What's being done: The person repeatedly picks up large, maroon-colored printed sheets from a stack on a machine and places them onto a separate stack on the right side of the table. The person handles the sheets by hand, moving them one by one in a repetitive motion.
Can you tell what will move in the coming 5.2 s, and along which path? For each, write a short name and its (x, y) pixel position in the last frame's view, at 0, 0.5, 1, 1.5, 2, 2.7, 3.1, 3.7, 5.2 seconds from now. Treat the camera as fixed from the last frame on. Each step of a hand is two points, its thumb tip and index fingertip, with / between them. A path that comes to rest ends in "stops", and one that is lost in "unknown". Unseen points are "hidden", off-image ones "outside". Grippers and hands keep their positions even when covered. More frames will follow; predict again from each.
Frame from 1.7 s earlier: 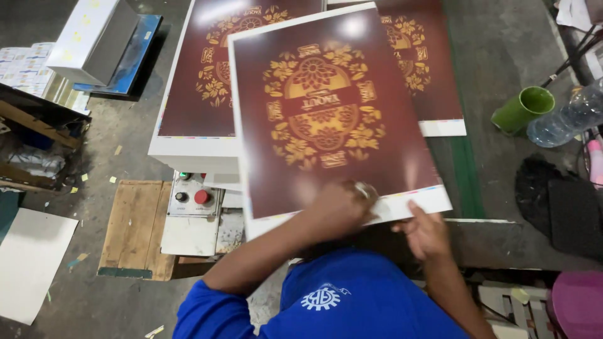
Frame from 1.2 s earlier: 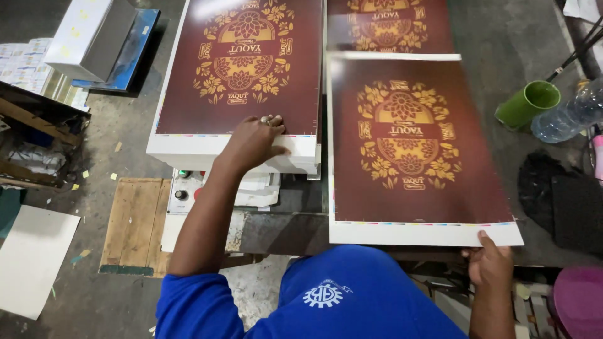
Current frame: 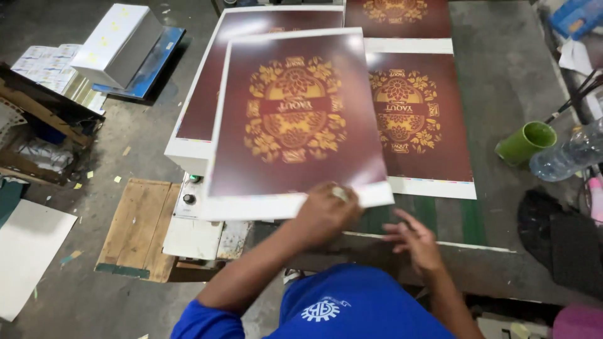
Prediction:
maroon printed sheet: (294, 111) (373, 133) (419, 163) (411, 149) (420, 57) (420, 57) (420, 57) (420, 57) hidden
maroon printed sheet: (203, 94) (203, 94) (270, 63) (297, 77) (311, 99) (397, 140) (422, 167) (408, 151) (409, 58)
maroon printed sheet: hidden hidden hidden hidden (218, 85) (218, 85) (281, 65) (296, 82) (416, 161)
left hand: (357, 214)/(353, 205) (308, 166)/(304, 154) (282, 151)/(284, 139) (297, 156)/(300, 149) (332, 199)/(332, 190) (304, 163)/(299, 139) (289, 142)/(292, 135) (299, 154)/(300, 153) (299, 164)/(296, 140)
right hand: (406, 225)/(403, 213) (454, 231)/(458, 223) (487, 262)/(492, 254) (471, 251)/(475, 245) (435, 231)/(434, 220) (474, 245)/(476, 237) (490, 272)/(493, 264) (465, 246)/(466, 239) (491, 270)/(495, 260)

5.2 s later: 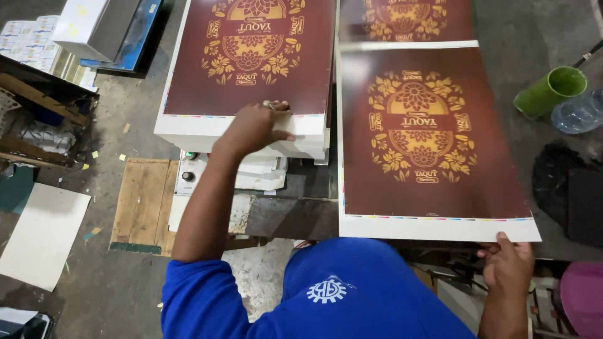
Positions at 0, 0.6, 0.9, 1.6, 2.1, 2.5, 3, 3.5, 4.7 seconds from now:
maroon printed sheet: (419, 127) (408, 122) (403, 94) (406, 6) (406, 6) (406, 6) (406, 6) hidden hidden
maroon printed sheet: (253, 33) (260, 46) (252, 42) (316, 70) (410, 100) (423, 130) (406, 101) outside outside
maroon printed sheet: hidden hidden hidden (201, 57) (201, 57) (254, 41) (256, 48) (266, 80) (422, 128)
left hand: (293, 140)/(288, 113) (292, 126)/(289, 130) (302, 150)/(292, 144) (390, 203)/(390, 179) (307, 171)/(300, 132) (273, 126)/(272, 122) (284, 137)/(281, 132) (344, 187)/(341, 172) (285, 153)/(270, 108)
right hand: (499, 234)/(504, 224) (479, 225)/(482, 217) (473, 188)/(472, 180) (403, 183)/(394, 187) (492, 215)/(498, 204) (505, 234)/(505, 228) (472, 193)/(477, 185) (412, 194)/(408, 180) (496, 237)/(500, 229)

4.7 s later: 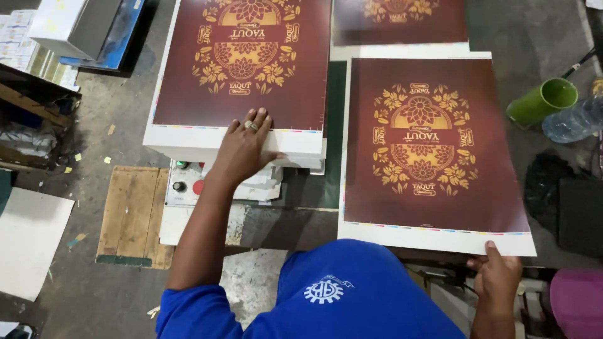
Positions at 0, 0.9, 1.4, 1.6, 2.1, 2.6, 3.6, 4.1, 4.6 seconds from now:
maroon printed sheet: (421, 139) (396, 85) (396, 72) (396, 72) (396, 72) (396, 72) hidden hidden hidden
maroon printed sheet: (245, 38) (239, 52) (290, 112) (313, 113) (411, 121) (425, 137) (420, 11) outside outside
maroon printed sheet: hidden hidden (181, 78) (181, 78) (181, 78) (181, 78) (265, 7) outside (331, 28)
left hand: (282, 162)/(266, 116) (247, 133)/(248, 132) (366, 217)/(351, 207) (377, 236)/(370, 211) (306, 162)/(288, 129) (291, 150)/(278, 124) (292, 144)/(281, 134) (250, 121)/(254, 105) (370, 164)/(360, 137)
right hand: (490, 243)/(494, 234) (456, 158)/(451, 155) (378, 218)/(368, 202) (392, 203)/(389, 197) (474, 224)/(476, 219) (481, 227)/(483, 220) (440, 128)/(441, 124) (429, 90)/(429, 83) (400, 145)/(398, 136)

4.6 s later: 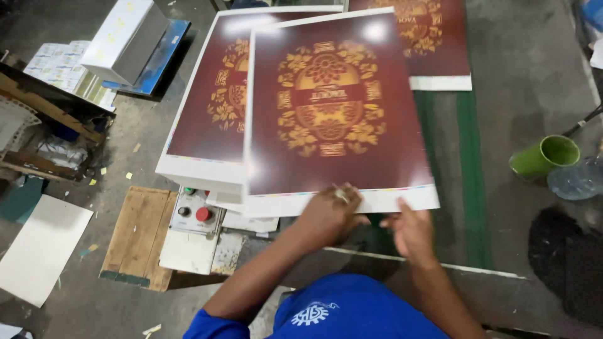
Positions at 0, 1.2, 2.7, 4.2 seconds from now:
maroon printed sheet: (328, 99) (393, 90) hidden hidden
maroon printed sheet: (221, 94) (243, 90) (406, 165) (378, 60)
maroon printed sheet: hidden (301, 154) (301, 154) (326, 142)
left hand: (363, 222)/(355, 194) (254, 173)/(255, 163) (281, 200)/(268, 171) (300, 250)/(300, 233)
right hand: (400, 200)/(399, 191) (453, 173)/(450, 168) (468, 265)/(472, 256) (407, 258)/(412, 248)

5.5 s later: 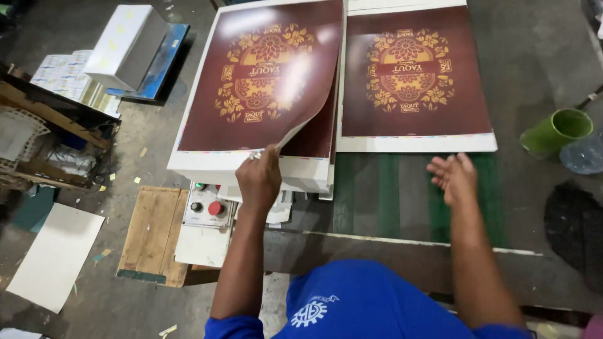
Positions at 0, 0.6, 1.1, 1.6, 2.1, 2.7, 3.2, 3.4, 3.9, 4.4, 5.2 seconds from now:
maroon printed sheet: (264, 73) (356, 108) (434, 133) (427, 115) (444, 82) (444, 82) (444, 82) hidden hidden hidden hidden
maroon printed sheet: (316, 137) (316, 137) (316, 137) (282, 71) (327, 101) (409, 125) (448, 153) (446, 147) (444, 105) stops
maroon printed sheet: hidden hidden hidden hidden (288, 70) (288, 70) (288, 70) (288, 70) (292, 68) (355, 110) (447, 161)
maroon printed sheet: hidden hidden hidden hidden hidden hidden hidden hidden (334, 129) (334, 129) (296, 71)
left hand: (277, 150)/(277, 149) (385, 214)/(377, 192) (321, 174)/(301, 139) (306, 156)/(306, 150) (374, 202)/(370, 194) (334, 174)/(327, 159) (312, 183)/(308, 144) (312, 176)/(307, 148) (288, 143)/(290, 138) (414, 235)/(410, 214) (317, 173)/(316, 154)
right hand: (451, 156)/(448, 153) (425, 206)/(421, 206) (501, 247)/(505, 237) (476, 199)/(477, 193) (415, 209)/(412, 196) (489, 234)/(488, 223) (524, 267)/(525, 259) (513, 255)/(513, 249) (490, 199)/(491, 192) (411, 219)/(393, 223) (520, 264)/(521, 257)

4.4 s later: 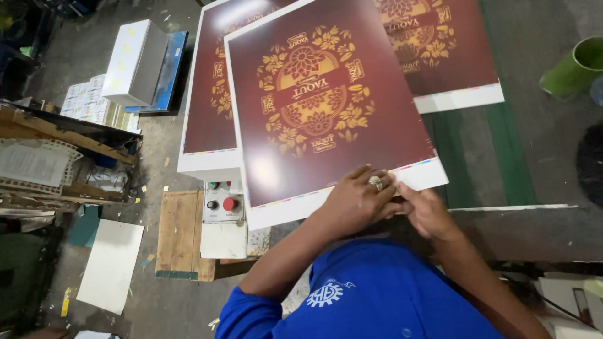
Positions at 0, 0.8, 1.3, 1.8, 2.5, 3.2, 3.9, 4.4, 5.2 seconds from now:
maroon printed sheet: (311, 92) (434, 121) (410, 95) (413, 52) (413, 52) hidden hidden hidden hidden
maroon printed sheet: (209, 85) (247, 67) (246, 74) (286, 100) (401, 102) (414, 110) (392, 61) (356, 27) (356, 27)
maroon printed sheet: hidden hidden (309, 128) (309, 128) (309, 128) (244, 64) (247, 78) (293, 89) (426, 104)
left hand: (396, 207)/(389, 186) (296, 161)/(292, 144) (276, 142)/(277, 138) (392, 202)/(385, 189) (313, 164)/(303, 133) (273, 134)/(274, 129) (302, 147)/(300, 143) (391, 193)/(384, 178) (303, 164)/(294, 135)
right hand: (404, 189)/(387, 196) (538, 216)/(538, 209) (488, 179)/(486, 175) (421, 199)/(410, 186) (528, 199)/(531, 190) (517, 205)/(521, 195) (484, 127)/(481, 123) (401, 189)/(388, 194) (538, 207)/(537, 201)

